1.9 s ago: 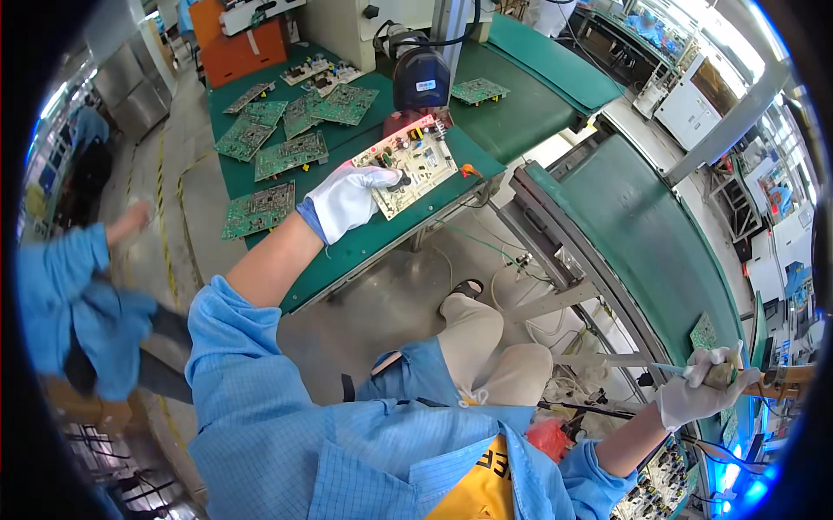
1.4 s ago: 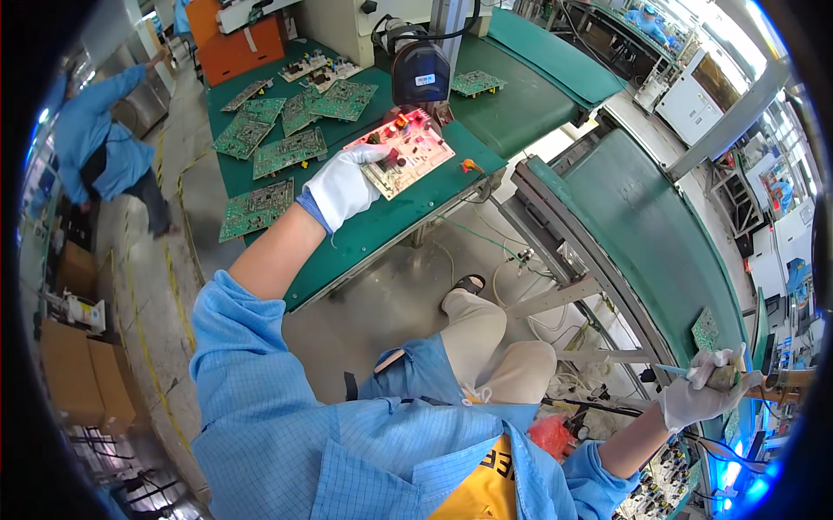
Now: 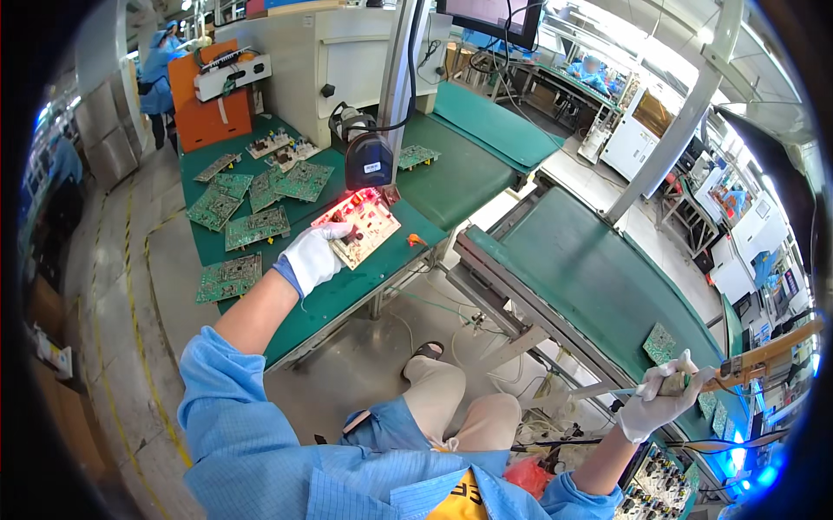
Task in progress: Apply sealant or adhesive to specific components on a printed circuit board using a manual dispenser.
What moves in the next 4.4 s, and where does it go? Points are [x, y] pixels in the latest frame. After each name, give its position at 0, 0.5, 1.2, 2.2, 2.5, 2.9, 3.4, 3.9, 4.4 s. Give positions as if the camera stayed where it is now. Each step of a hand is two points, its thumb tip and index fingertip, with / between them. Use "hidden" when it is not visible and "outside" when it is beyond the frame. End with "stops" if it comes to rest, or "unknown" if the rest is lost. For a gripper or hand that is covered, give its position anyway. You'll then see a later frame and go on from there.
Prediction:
adhesive dispenser with blue nozzle: [675, 383] [681, 383] [683, 399] [682, 393] [673, 377] stops
cream and green circuit board: [357, 227] [357, 253] [354, 233] [366, 218] [415, 276] [534, 382] [573, 401] stops
left hand: [344, 225]/[357, 221] [344, 263]/[357, 245] [341, 237]/[360, 224] [341, 206]/[355, 206] [412, 279]/[432, 258] [522, 391]/[544, 365] [549, 413]/[562, 393] [547, 418]/[560, 411] [546, 421]/[556, 407]
right hand: [703, 377]/[687, 355] [714, 375]/[698, 348] [722, 388]/[713, 357] [714, 382]/[704, 353] [708, 365]/[694, 337] [700, 369]/[685, 336] [708, 379]/[689, 347] [697, 384]/[674, 350] [704, 384]/[682, 351]

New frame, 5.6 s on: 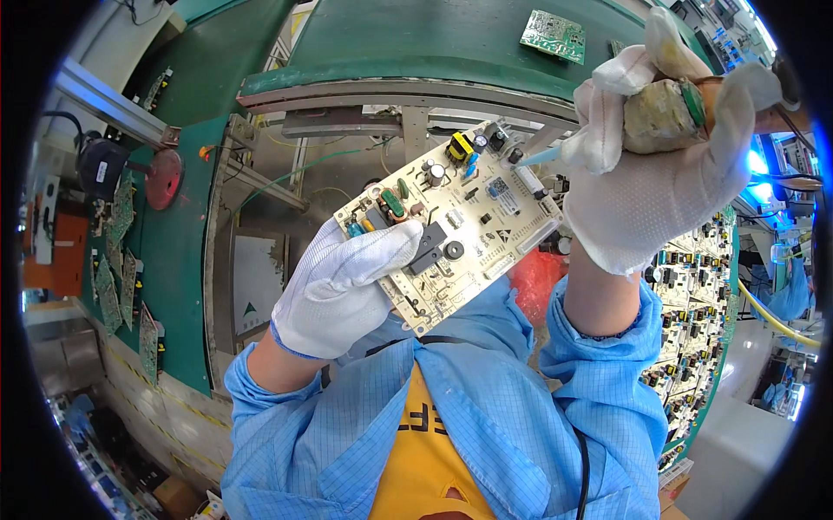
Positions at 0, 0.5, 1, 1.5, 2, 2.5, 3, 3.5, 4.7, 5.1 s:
adhesive dispenser with blue nozzle: [662, 117] [665, 139] [669, 109] [666, 120] [667, 91] [660, 89] [670, 108] [664, 103] [654, 98] [659, 112]
cream and green circuit board: [449, 227] [433, 217] [276, 82] [186, 76] [146, 99] stops
cream and green circuit board: [150, 346] [150, 346] [150, 346] [150, 346] [150, 346] [162, 339] [164, 247] [168, 215] [212, 202] [217, 138]
left hand: [421, 267]/[419, 197] [388, 229]/[397, 188] [309, 116]/[314, 88] [197, 74]/[195, 66] [195, 284]/[165, 239] [172, 360]/[151, 348] [142, 267]/[156, 249] [153, 229]/[162, 214] [204, 226]/[194, 183] [199, 153]/[215, 120]
right hand: [751, 111]/[662, 28] [751, 122]/[646, 32] [739, 105]/[683, 44] [645, 98]/[700, 66] [709, 66]/[664, 47] [718, 53]/[651, 32] [720, 82]/[658, 41] [718, 89]/[652, 40] [704, 84]/[651, 38] [699, 92]/[661, 46]

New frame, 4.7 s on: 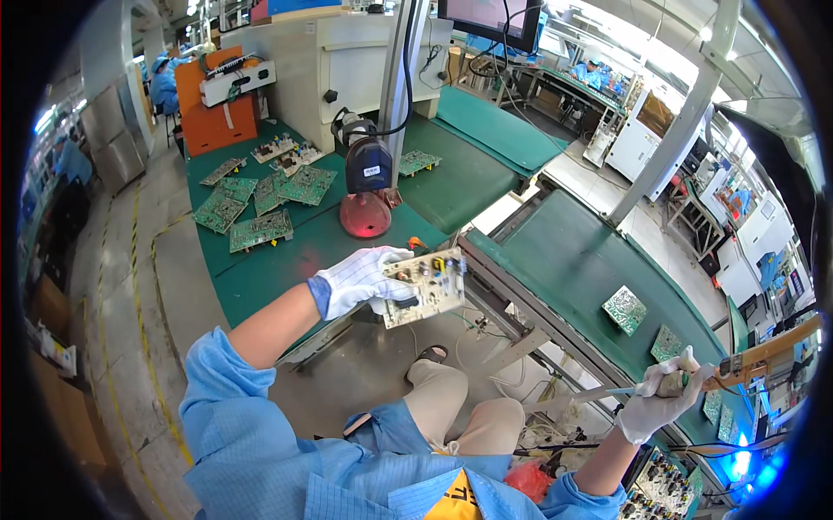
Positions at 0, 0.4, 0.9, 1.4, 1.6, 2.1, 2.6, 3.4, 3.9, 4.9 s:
cream and green circuit board: [423, 287] [471, 266] [482, 241] [477, 179] [438, 175] [430, 172] [420, 171] stops
cream and green circuit board: [625, 309] [625, 309] [625, 309] [625, 309] [625, 309] [625, 309] [625, 309] [495, 290] [349, 252] [407, 267]
left hand: [410, 296]/[412, 260] [461, 264]/[467, 248] [462, 245]/[473, 231] [460, 192]/[464, 176] [437, 186]/[436, 172] [429, 186]/[430, 185] [583, 309]/[601, 264] [475, 281]/[482, 267] [337, 243]/[350, 237] [389, 258]/[404, 250]
right hand: [699, 379]/[687, 355] [695, 383]/[690, 359] [706, 378]/[691, 355] [694, 385]/[700, 364] [699, 389]/[699, 370] [704, 391]/[696, 370] [709, 389]/[699, 367] [706, 387]/[690, 362] [711, 375]/[690, 350] [703, 378]/[693, 352]

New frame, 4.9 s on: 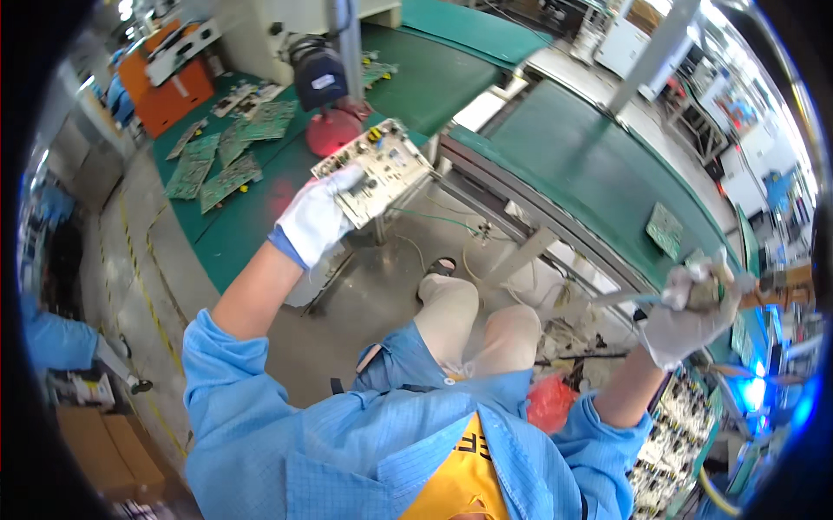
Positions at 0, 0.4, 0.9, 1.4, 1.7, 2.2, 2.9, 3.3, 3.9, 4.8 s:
adhesive dispenser with blue nozzle: [703, 295] [697, 288] [695, 301] [698, 301] [697, 298] [700, 302] [699, 303] [700, 308] [696, 297] [707, 316]
cream and green circuit board: [374, 172] [562, 285] [591, 321] [584, 317] [579, 326] [577, 332] [573, 329] [571, 312] [563, 297] [374, 79]
left hand: [357, 169]/[374, 157] [551, 291]/[560, 269] [598, 337]/[598, 299] [577, 323]/[581, 302] [544, 351]/[574, 327] [531, 357]/[577, 341] [527, 359]/[570, 324] [522, 337]/[564, 308] [535, 306]/[552, 289] [420, 79]/[417, 73]
right hand: [736, 288]/[723, 253] [738, 287]/[709, 245] [740, 298]/[713, 261] [741, 299]/[713, 261] [735, 291]/[707, 252] [736, 300]/[711, 265] [739, 310]/[712, 270] [741, 314]/[719, 272] [724, 287]/[708, 251] [700, 303]/[738, 299]

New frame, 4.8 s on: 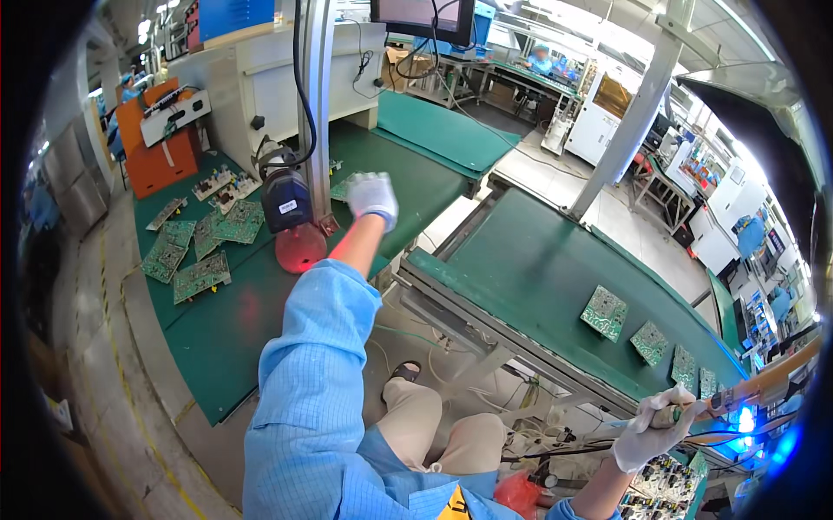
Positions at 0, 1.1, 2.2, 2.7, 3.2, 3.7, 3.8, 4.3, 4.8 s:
adhesive dispenser with blue nozzle: [666, 416] [658, 422] [661, 404] [660, 401] [658, 406] [648, 411] [644, 419] [645, 413] [641, 423]
cream and green circuit board: [604, 313] [469, 313] [295, 278] [291, 271] [336, 319] [507, 419] [528, 432] [546, 438] [545, 447]
left hand: [392, 192]/[391, 185] [443, 280]/[466, 282] [269, 262]/[286, 256] [263, 252]/[288, 252] [313, 284]/[351, 279] [491, 396]/[517, 384] [510, 412]/[535, 391] [527, 429]/[545, 408] [530, 441]/[546, 416]
right hand: [659, 405]/[699, 395] [690, 412]/[677, 390] [697, 394]/[679, 367] [697, 401]/[677, 368] [695, 394]/[675, 372] [689, 391]/[665, 368] [688, 400]/[663, 379] [694, 401]/[664, 371] [689, 411]/[653, 376]

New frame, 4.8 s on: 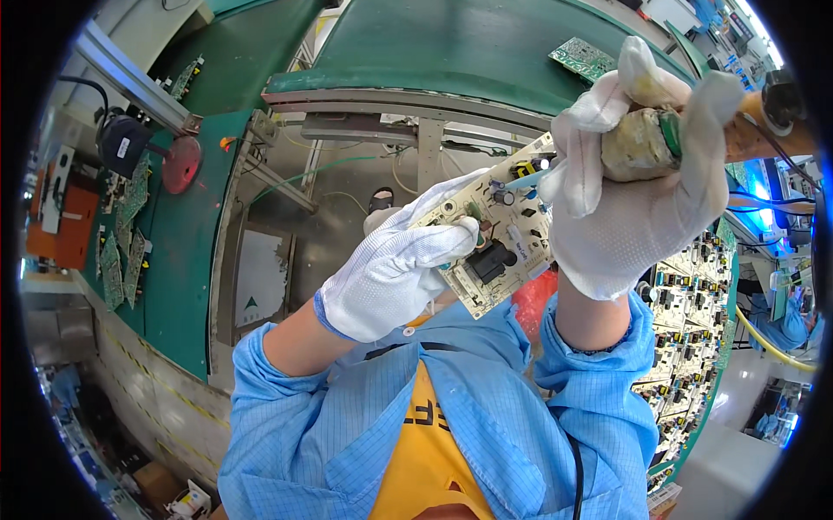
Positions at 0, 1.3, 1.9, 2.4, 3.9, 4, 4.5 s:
adhesive dispenser with blue nozzle: [640, 144] [654, 142] [657, 142] [655, 156] [675, 152] [666, 143] [671, 168]
cream and green circuit board: [492, 230] [483, 230] [477, 235] [461, 224] [195, 76] stops
cream and green circuit board: [583, 60] [583, 60] [583, 60] [583, 60] [583, 60] [583, 60] [488, 8]
left hand: [467, 226]/[490, 181] [423, 227]/[460, 192] [413, 225]/[450, 193] [380, 219]/[423, 184] outside [479, 31]/outside [485, 1]/[495, 13]
right hand: [732, 110]/[618, 49] [739, 141]/[661, 62] [732, 137]/[648, 59] [737, 153]/[642, 61] [730, 147]/[689, 117] [728, 144]/[683, 110] [730, 163]/[673, 115]

